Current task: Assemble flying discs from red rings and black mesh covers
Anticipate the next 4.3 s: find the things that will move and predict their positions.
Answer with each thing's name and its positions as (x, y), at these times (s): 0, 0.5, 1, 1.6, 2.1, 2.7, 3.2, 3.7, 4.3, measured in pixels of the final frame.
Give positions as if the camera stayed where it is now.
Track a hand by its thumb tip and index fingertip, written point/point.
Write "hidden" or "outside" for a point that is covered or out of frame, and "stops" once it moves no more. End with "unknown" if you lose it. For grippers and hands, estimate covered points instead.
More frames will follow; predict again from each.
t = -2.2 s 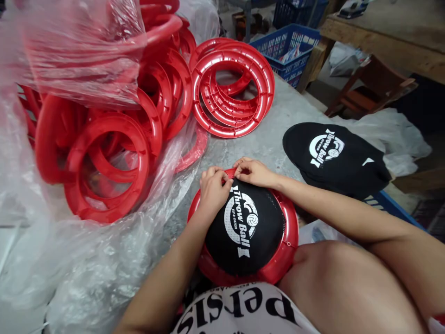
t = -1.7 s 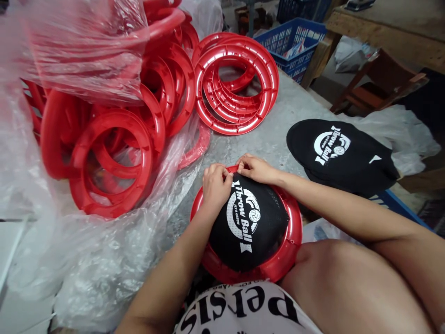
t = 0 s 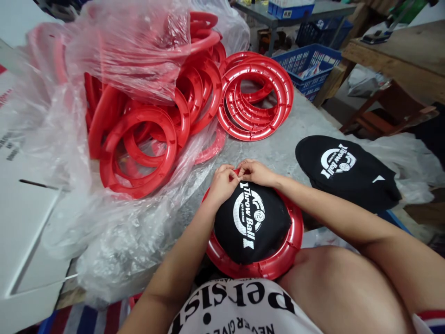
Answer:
red plastic ring: (252, 225) (253, 224) (253, 225) (253, 226) (244, 230) (249, 233) stops
black mesh cover with Throw Ball logo: (252, 220) (251, 218) (252, 218) (251, 218) (242, 223) (248, 225) stops
left hand: (237, 179)/(237, 180) (231, 177)/(234, 179) (230, 175)/(232, 177) (230, 176)/(233, 177) (231, 174)/(241, 171) (241, 180)/(242, 182) (239, 178)/(240, 181) (239, 177)/(240, 180) (230, 175)/(236, 174)
right hand: (240, 178)/(241, 178) (240, 175)/(241, 176) (240, 172)/(242, 175) (240, 173)/(241, 175) (252, 180)/(252, 179) (251, 181)/(251, 182) (251, 179)/(252, 182) (250, 178)/(252, 180) (255, 178)/(249, 176)

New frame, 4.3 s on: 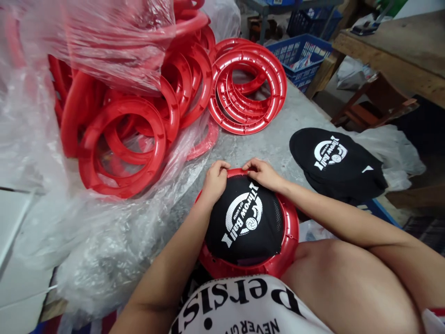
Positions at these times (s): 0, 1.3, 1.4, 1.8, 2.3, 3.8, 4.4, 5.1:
left hand: (224, 171)/(230, 169) (226, 177)/(228, 180) (226, 177)/(228, 180) (224, 176)/(227, 179) (220, 176)/(228, 173) (237, 173)/(240, 176) stops
right hand: (250, 173)/(244, 171) (235, 174)/(237, 177) (236, 174)/(237, 176) (237, 174)/(238, 176) (239, 176)/(235, 174) (245, 172)/(246, 176) stops

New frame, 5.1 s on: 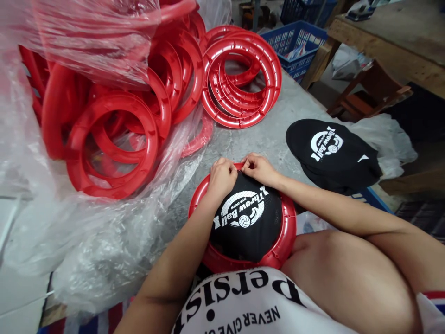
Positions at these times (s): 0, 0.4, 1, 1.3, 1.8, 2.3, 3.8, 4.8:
left hand: (233, 169)/(237, 171) (233, 168)/(237, 171) (217, 175)/(224, 174) (229, 182)/(226, 177) (231, 177)/(231, 174) (233, 169)/(231, 169) (233, 168)/(230, 172) (228, 165)/(229, 169)
right hand: (244, 169)/(245, 172) (243, 169)/(246, 172) (250, 164)/(248, 166) (256, 163)/(253, 164) (257, 165)/(252, 164) (240, 161)/(236, 161) (237, 166)/(239, 168) (238, 164)/(240, 167)

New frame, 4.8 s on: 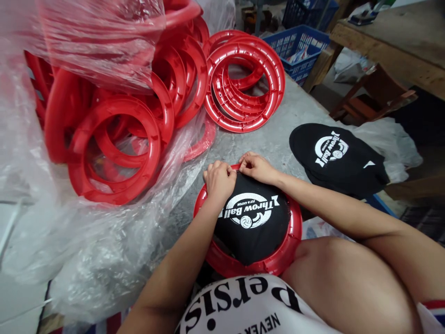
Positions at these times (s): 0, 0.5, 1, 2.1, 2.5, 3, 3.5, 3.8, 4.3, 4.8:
left hand: (231, 170)/(231, 174) (228, 168)/(230, 169) (231, 172)/(235, 171) (236, 173)/(236, 176) (235, 172)/(236, 176) (235, 171)/(235, 175) (233, 170)/(236, 170) (225, 174)/(229, 174) (235, 178)/(236, 180) (234, 177)/(236, 179)
right hand: (241, 169)/(243, 171) (243, 170)/(239, 166) (253, 170)/(250, 170) (245, 173)/(247, 174) (246, 172)/(248, 174) (248, 172)/(249, 173) (248, 173)/(246, 170) (249, 173)/(246, 171) (245, 175)/(242, 174) (243, 176)/(245, 179)

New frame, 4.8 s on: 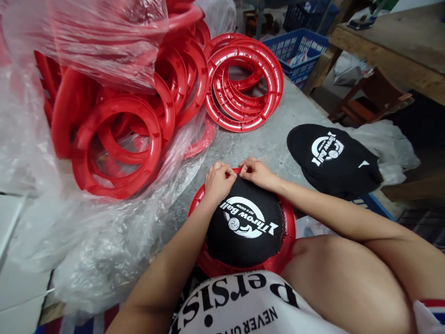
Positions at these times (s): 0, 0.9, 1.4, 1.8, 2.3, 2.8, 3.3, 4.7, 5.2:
left hand: (233, 175)/(234, 177) (230, 174)/(233, 177) (221, 170)/(228, 167) (237, 176)/(237, 173) (237, 173)/(238, 175) (237, 173)/(236, 177) (224, 171)/(232, 164) (236, 174)/(237, 175) (234, 172)/(236, 175)
right hand: (241, 174)/(243, 176) (243, 173)/(243, 175) (251, 169)/(248, 171) (253, 172)/(248, 171) (245, 174)/(247, 175) stops

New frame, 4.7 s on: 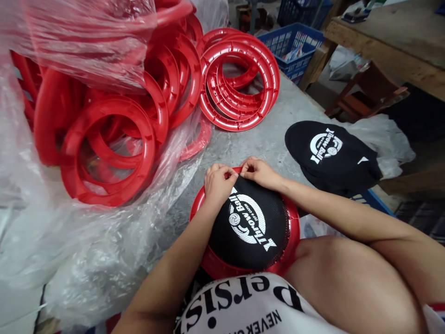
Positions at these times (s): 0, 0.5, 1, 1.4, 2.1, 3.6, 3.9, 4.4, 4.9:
left hand: (234, 175)/(235, 176) (233, 173)/(234, 176) (227, 170)/(231, 168) (226, 175)/(230, 174) (234, 188)/(231, 186) (230, 175)/(230, 179) (228, 174)/(229, 178) stops
right hand: (242, 174)/(244, 176) (243, 174)/(245, 176) (243, 171)/(242, 171) (252, 175)/(250, 170) (238, 172)/(237, 174) (238, 173)/(236, 174) (236, 174)/(236, 175) (237, 171)/(238, 174) (238, 170)/(239, 173)

